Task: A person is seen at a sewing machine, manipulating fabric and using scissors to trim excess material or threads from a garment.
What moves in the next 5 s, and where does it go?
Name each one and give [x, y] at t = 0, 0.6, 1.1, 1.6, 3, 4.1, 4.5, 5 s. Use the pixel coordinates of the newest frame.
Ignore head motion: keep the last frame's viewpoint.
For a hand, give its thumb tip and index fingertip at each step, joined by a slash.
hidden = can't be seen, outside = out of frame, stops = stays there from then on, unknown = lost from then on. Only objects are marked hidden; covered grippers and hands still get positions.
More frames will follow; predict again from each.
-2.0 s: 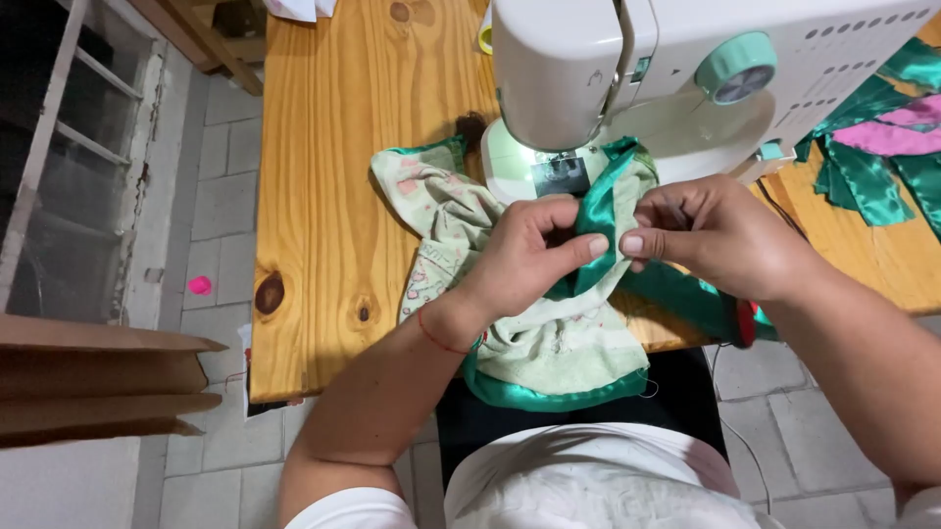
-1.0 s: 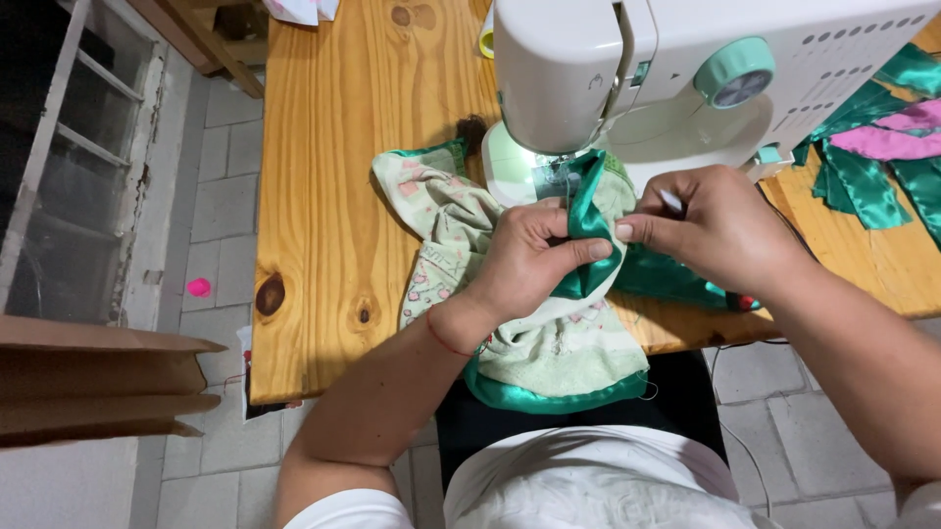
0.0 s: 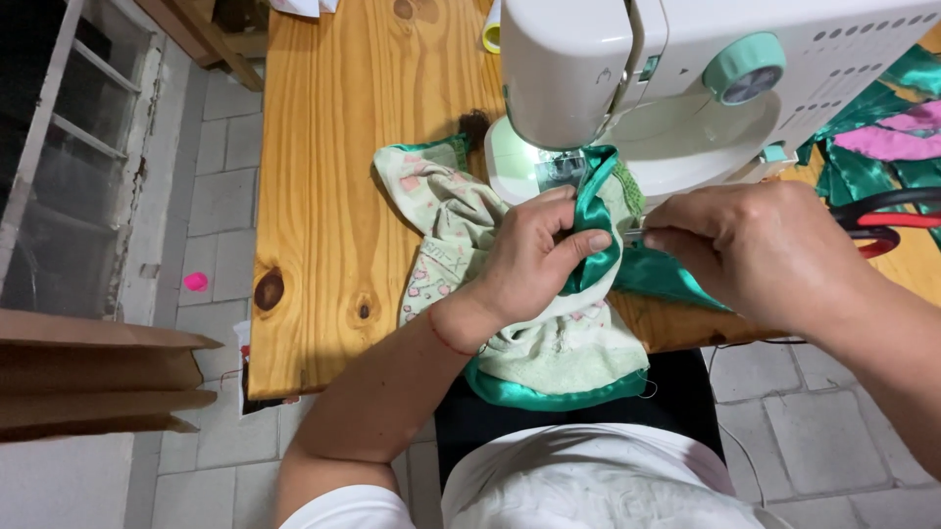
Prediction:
red and black handled scissors: [831, 220] [824, 222] [835, 223] [844, 240] [829, 228] [846, 240] [732, 295] [709, 246]
left hand: [610, 234]/[580, 252] [616, 240]/[579, 258] [617, 243]/[559, 257] [617, 248]/[560, 260] [619, 250]/[558, 263] [615, 246]/[579, 261] [615, 246]/[594, 253] [612, 242]/[586, 251]
right hand: [658, 236]/[666, 242] [648, 236]/[652, 245] [661, 251]/[645, 233] [664, 250]/[658, 246] [661, 251]/[643, 243] [653, 255]/[648, 216] [626, 251]/[619, 242] [632, 230]/[645, 242]

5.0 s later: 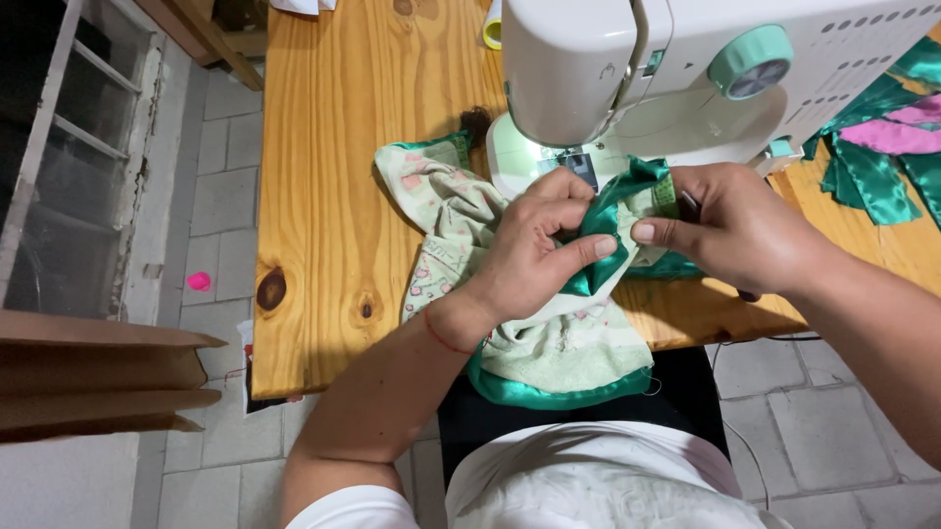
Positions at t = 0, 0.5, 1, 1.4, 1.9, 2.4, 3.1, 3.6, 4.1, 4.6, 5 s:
red and black handled scissors: [713, 242] [720, 249] [716, 234] [805, 236] [880, 285] [837, 278] [837, 287] [758, 317] [771, 309] [746, 217] [769, 223]
left hand: [614, 239]/[588, 249] [612, 232]/[578, 248] [616, 235]/[599, 244] [623, 249]/[627, 241] [618, 243]/[594, 256] [620, 242]/[577, 260] [622, 242]/[600, 257] [624, 258]/[597, 260] [570, 230]/[578, 214] [554, 237]/[598, 208] [564, 238]/[599, 207]
right hand: [634, 227]/[648, 239] [628, 229]/[629, 233] [634, 223]/[640, 234] [632, 238]/[666, 182] [678, 258]/[671, 248] [663, 257]/[663, 250] [666, 250]/[659, 236] [633, 263]/[628, 232] [692, 246]/[707, 239] [674, 276]/[649, 263] [685, 279]/[650, 246]

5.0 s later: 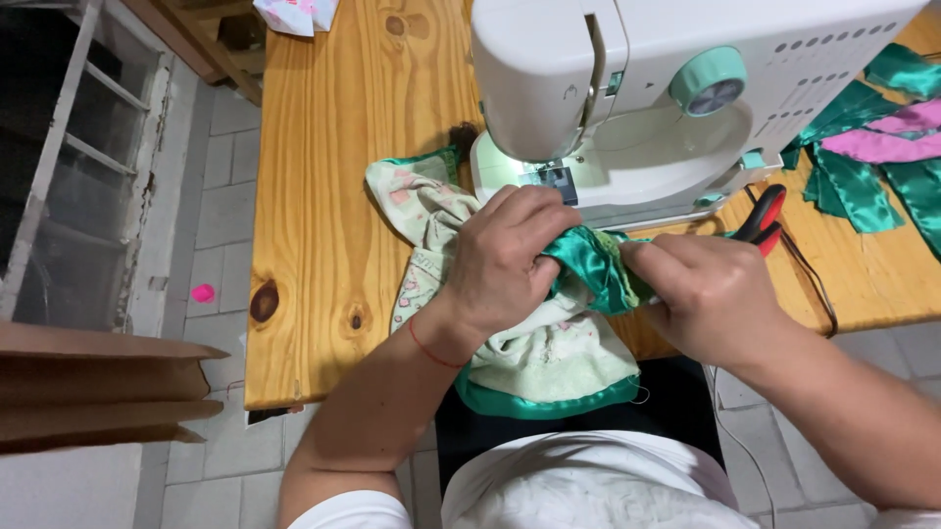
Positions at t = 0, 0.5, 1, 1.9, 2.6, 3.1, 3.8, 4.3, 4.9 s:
pale green printed garment with green satin trim: [544, 312] [545, 326] [553, 317] [530, 274] [462, 172] stops
red and black handled scissors: [745, 232] hidden hidden [729, 215] [604, 171] [590, 188] [592, 187] [591, 185] [652, 199]
left hand: [544, 248]/[576, 218] [558, 235]/[578, 241] [558, 265]/[589, 225] [504, 255]/[501, 213] [516, 199]/[513, 220] [532, 206]/[537, 208] [537, 208]/[550, 202] [536, 211]/[546, 190] [538, 205]/[528, 208]
right hand: [667, 287]/[631, 256] [675, 304]/[639, 228] [632, 257]/[623, 254] [617, 236]/[617, 224] [567, 185]/[581, 188] [552, 201]/[558, 209] [553, 198]/[563, 207] [551, 195]/[559, 206] [552, 197]/[547, 191]

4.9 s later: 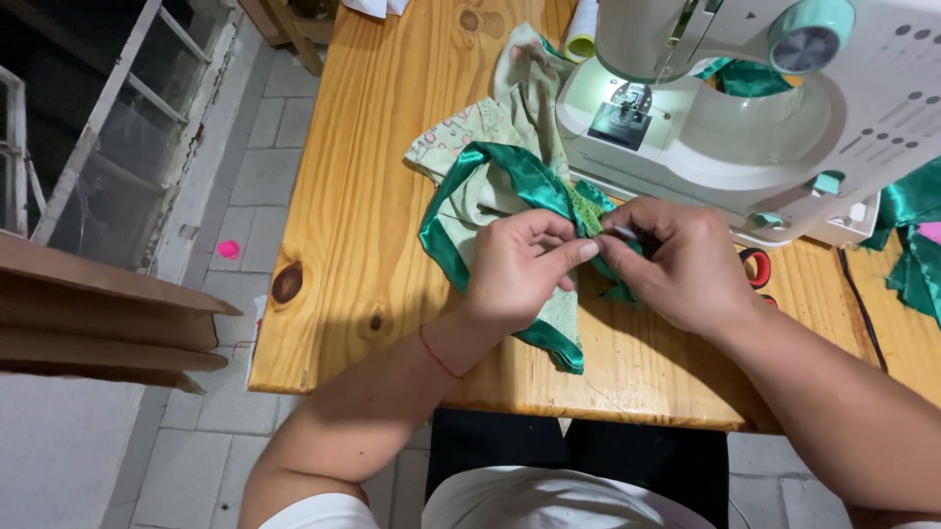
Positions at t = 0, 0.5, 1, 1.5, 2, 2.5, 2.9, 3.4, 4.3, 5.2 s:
pale green printed garment with green satin trim: [522, 191] [518, 193] [516, 180] [518, 189] [520, 183] [524, 183] [523, 184] [522, 183] [515, 174] [507, 177]
red and black handled scissors: [720, 262] [686, 253] [688, 251] [720, 255] [769, 242] [782, 278] [770, 278] [766, 277] hidden hidden
right hand: [609, 237]/[603, 229] [608, 239]/[607, 236] [609, 237]/[609, 233] [618, 229]/[617, 227] [647, 222]/[657, 142] [619, 238]/[628, 242] [616, 237]/[622, 237] [613, 237]/[622, 233] [608, 238]/[617, 229] [620, 231]/[625, 224]

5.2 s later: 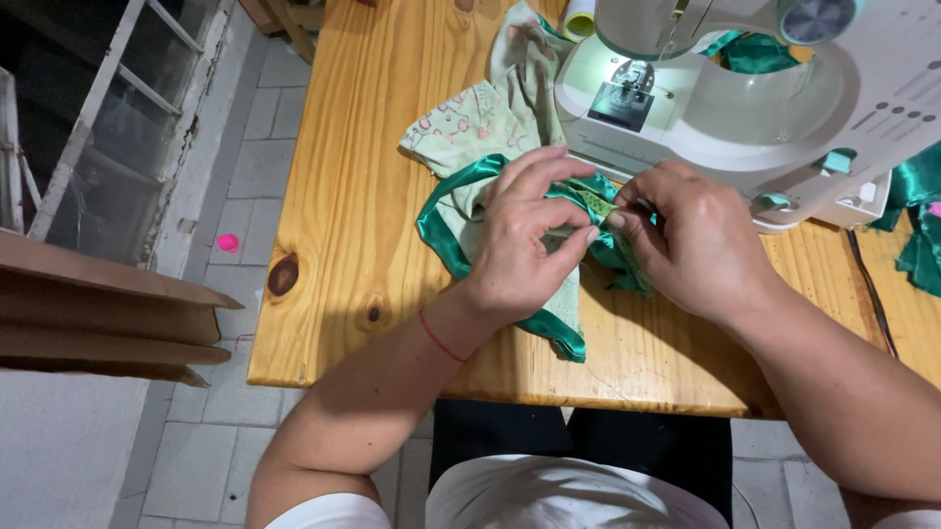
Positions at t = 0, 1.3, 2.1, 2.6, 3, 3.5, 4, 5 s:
red and black handled scissors: hidden [777, 234] [767, 251] [760, 249] [758, 248] [762, 252] [754, 246] [678, 220]
left hand: [596, 223]/[587, 237] [578, 215]/[573, 220] [579, 218]/[572, 222] [579, 217]/[573, 224] [579, 217]/[572, 222] [579, 218]/[572, 226] [576, 218]/[575, 219] [590, 228]/[574, 222]
right hand: [622, 215]/[626, 208] [782, 175]/[795, 107] [615, 218]/[630, 220] [610, 216]/[624, 213] [608, 214]/[625, 216] [626, 222]/[612, 205] [624, 211]/[619, 210] [627, 212]/[612, 193]

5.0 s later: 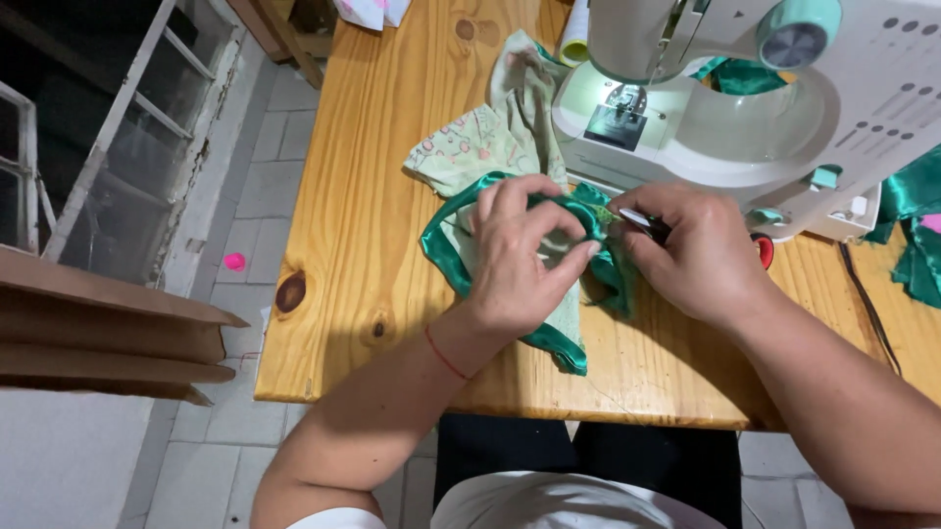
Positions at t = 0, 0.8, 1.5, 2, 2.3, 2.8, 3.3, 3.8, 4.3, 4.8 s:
pale green printed garment with green satin trim: [512, 173] [511, 196] [515, 192] [515, 188] [515, 188] [515, 188] [515, 189] [512, 190] [520, 198] [515, 190]
red and black handled scissors: [676, 235] [666, 245] [679, 246] [679, 244] [679, 247] [680, 249] [680, 248] [681, 230] [675, 236] [774, 243]
left hand: [590, 244]/[575, 238] [560, 232]/[574, 240] [596, 250]/[586, 233] [591, 242]/[584, 229] [577, 238]/[579, 230] [579, 240]/[575, 244] [577, 231]/[585, 228] [589, 245]/[589, 250] [598, 264]/[593, 270] [587, 243]/[572, 256]
right hand: [626, 229]/[611, 210] [617, 238]/[611, 232] [613, 238]/[612, 230] [607, 237]/[611, 226] [604, 236]/[598, 226] [604, 240]/[601, 229] [604, 237]/[605, 219] [617, 222]/[625, 209] [608, 231]/[621, 213] [633, 230]/[628, 233]

